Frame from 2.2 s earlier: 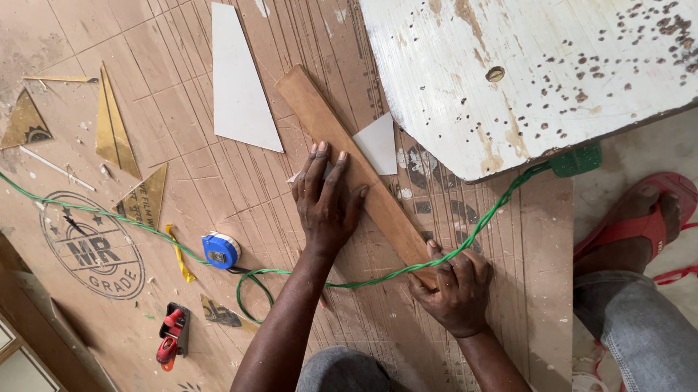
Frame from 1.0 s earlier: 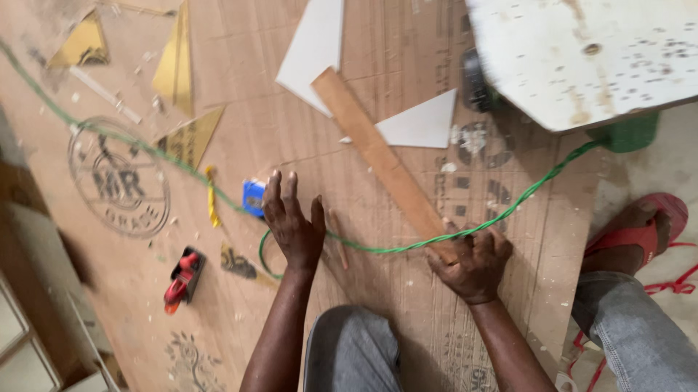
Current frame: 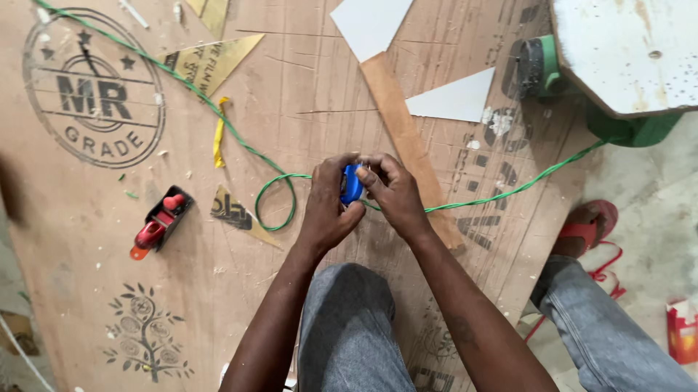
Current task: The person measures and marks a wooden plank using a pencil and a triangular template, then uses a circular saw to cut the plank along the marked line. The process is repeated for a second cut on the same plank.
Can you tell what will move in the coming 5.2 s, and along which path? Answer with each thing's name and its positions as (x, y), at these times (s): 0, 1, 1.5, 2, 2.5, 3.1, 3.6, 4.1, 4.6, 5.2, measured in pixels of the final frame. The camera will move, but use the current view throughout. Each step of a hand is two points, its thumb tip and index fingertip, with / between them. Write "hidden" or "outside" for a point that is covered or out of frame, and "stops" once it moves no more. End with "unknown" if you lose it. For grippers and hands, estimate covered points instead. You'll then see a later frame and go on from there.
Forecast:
blue tape measure: (350, 184) (302, 164) stops
wooden pencil with pink end: (362, 212) (362, 212) (362, 212) (372, 170) (515, 118) (510, 113) (506, 101) (507, 93) stops
left hand: (355, 202)/(354, 157) (399, 149)/(375, 119) (372, 157)/(351, 138) (374, 166)/(356, 145) (446, 140)/(452, 123) (433, 132)/(442, 117) (428, 122)/(445, 102) stops
right hand: (361, 171)/(359, 163) (440, 245)/(474, 229) (459, 245)/(475, 240) (391, 197)/(380, 181) (500, 112)/(500, 101) (489, 108)/(487, 96) (475, 100)/(481, 92) stops

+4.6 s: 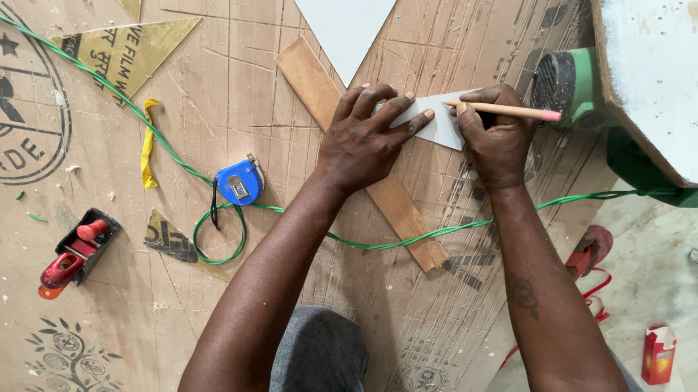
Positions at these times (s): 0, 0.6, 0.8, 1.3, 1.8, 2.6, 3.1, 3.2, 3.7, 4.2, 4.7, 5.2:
long wooden strip: (376, 180) (376, 180) (376, 180) (376, 180) (376, 180) (376, 180) (376, 180) (376, 180) (376, 180) (376, 180) (376, 180) (377, 128)
wooden pencil with pink end: (503, 109) (503, 110) (504, 111) (515, 151) (501, 150) (499, 149) (500, 151) (499, 149) (498, 151) (497, 151) (446, 221) (432, 243)
left hand: (404, 132)/(427, 113) (406, 133)/(428, 114) (406, 132)/(427, 114) (404, 131)/(425, 112) (406, 133)/(428, 114) (406, 133)/(428, 113) (405, 132)/(428, 114) (404, 133)/(428, 113) (403, 132)/(427, 112) (404, 133)/(427, 113) (398, 130)/(426, 108) (345, 139)/(333, 110)
right hand: (461, 108)/(468, 104) (463, 109)/(468, 106) (463, 109)/(469, 106) (472, 143)/(478, 139) (460, 143)/(467, 140) (460, 142)/(464, 139) (459, 143)/(463, 140) (458, 142)/(464, 139) (458, 143)/(461, 141) (458, 144)/(462, 142) (411, 212)/(436, 193) (397, 237)/(432, 213)

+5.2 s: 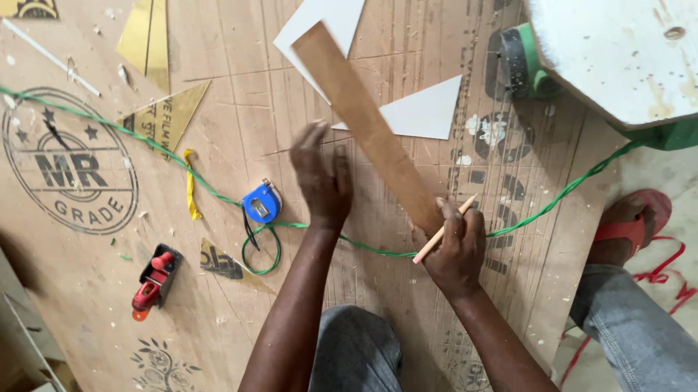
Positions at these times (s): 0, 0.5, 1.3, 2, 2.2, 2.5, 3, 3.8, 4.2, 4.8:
long wooden strip: (372, 131) (386, 111) (385, 104) stops
wooden pencil with pink end: (445, 229) (437, 211) stops
left hand: (339, 146)/(323, 124) (390, 144)/(389, 109) (391, 144)/(397, 113) stops
right hand: (415, 229)/(442, 200) (423, 210)/(439, 184) (410, 203)/(442, 177) (405, 206)/(439, 179) (404, 208)/(439, 179) (402, 207)/(438, 181) (407, 210)/(438, 180) (397, 220)/(435, 182) (398, 219)/(435, 183) (400, 215)/(437, 182)

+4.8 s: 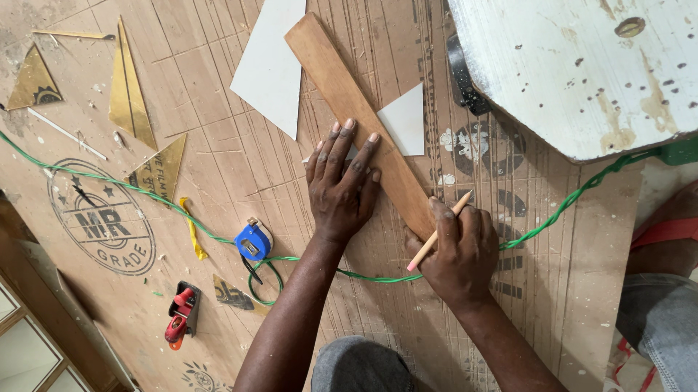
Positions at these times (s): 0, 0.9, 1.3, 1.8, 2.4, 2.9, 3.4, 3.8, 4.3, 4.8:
long wooden strip: (365, 127) (365, 125) (367, 124) (368, 117) (375, 121) (374, 131) (378, 138) (380, 139) (385, 133) (393, 119)
wooden pencil with pink end: (440, 230) (439, 229) (440, 228) (439, 221) (444, 221) (417, 256) (352, 282) (309, 298) stops
green circular saw with board base: (578, 76) (578, 76) (578, 76) (578, 76) (578, 76) (578, 76) (578, 76) (676, 45) (519, 310) outside
left hand: (376, 168)/(374, 138) (376, 166)/(375, 136) (378, 167)/(377, 136) (391, 167)/(377, 129) (399, 173)/(381, 128) (402, 171)/(366, 106) (399, 172)/(369, 111) (399, 169)/(364, 105) (399, 157)/(370, 95) (407, 146)/(380, 87)
right hand: (407, 238)/(436, 201) (409, 232)/(437, 199) (410, 232)/(438, 199) (416, 223)/(439, 192) (436, 215)/(445, 192) (396, 244)/(420, 223) (360, 297)/(359, 284) outside/(686, 82) outside (589, 253)/(620, 223)

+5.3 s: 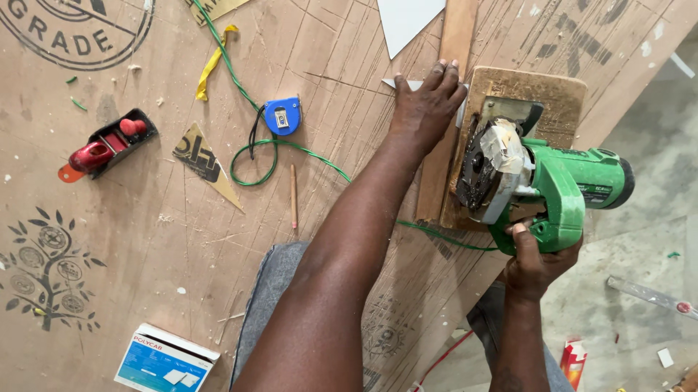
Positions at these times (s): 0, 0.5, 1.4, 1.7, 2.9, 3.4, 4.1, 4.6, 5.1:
long wooden strip: (446, 105) (447, 107) (450, 108) (451, 108) (446, 111) (442, 119) (429, 122) (434, 123) (439, 113)
green circular saw with board base: (534, 169) (524, 160) (508, 158) (510, 154) (562, 166) (600, 175) outside (638, 182) (530, 168)
left hand: (435, 105)/(461, 82) (437, 107)/(463, 83) (445, 103)/(468, 79) (446, 103)/(468, 81) (437, 133)/(460, 77) (431, 138)/(456, 75) (422, 147)/(440, 80) (424, 120)/(446, 76) (423, 97)/(450, 70)
right hand: (521, 227)/(552, 211) (518, 225)/(552, 203) (525, 207)/(539, 198) (527, 203)/(539, 197) (532, 217)/(544, 202) (532, 221)/(541, 205) (539, 229)/(551, 211) (522, 225)/(532, 208) (516, 222)/(525, 206)

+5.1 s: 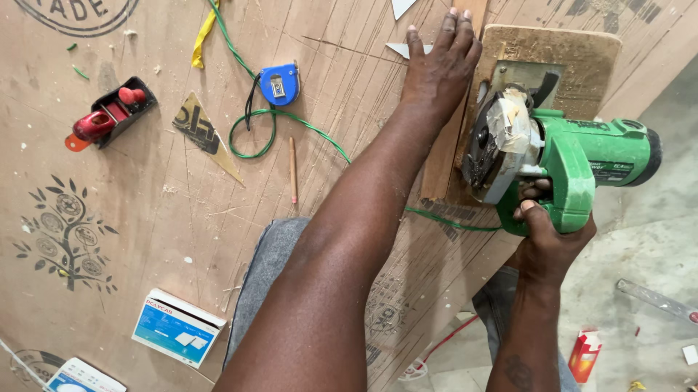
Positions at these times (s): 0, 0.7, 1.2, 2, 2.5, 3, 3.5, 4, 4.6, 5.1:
green circular saw with board base: (548, 137) (536, 132) (537, 128) (546, 115) (549, 104) (555, 94) (560, 83) (564, 73) (570, 61) (600, 49)
left hand: (439, 64)/(471, 34) (451, 59)/(473, 30) (452, 57)/(474, 29) (447, 65)/(476, 36) (453, 63)/(480, 35) (454, 67)/(480, 38) (457, 67)/(483, 34) (451, 70)/(483, 34) (453, 68)/(484, 34) (443, 69)/(486, 26)
right hand: (528, 203)/(540, 186) (523, 197)/(529, 190) (525, 194)/(529, 186) (534, 179)/(539, 170) (538, 169)/(544, 159) (540, 159)/(547, 148) (546, 147)/(549, 140) (549, 138)/(553, 131) (554, 125)/(560, 113) (589, 109)/(636, 68)

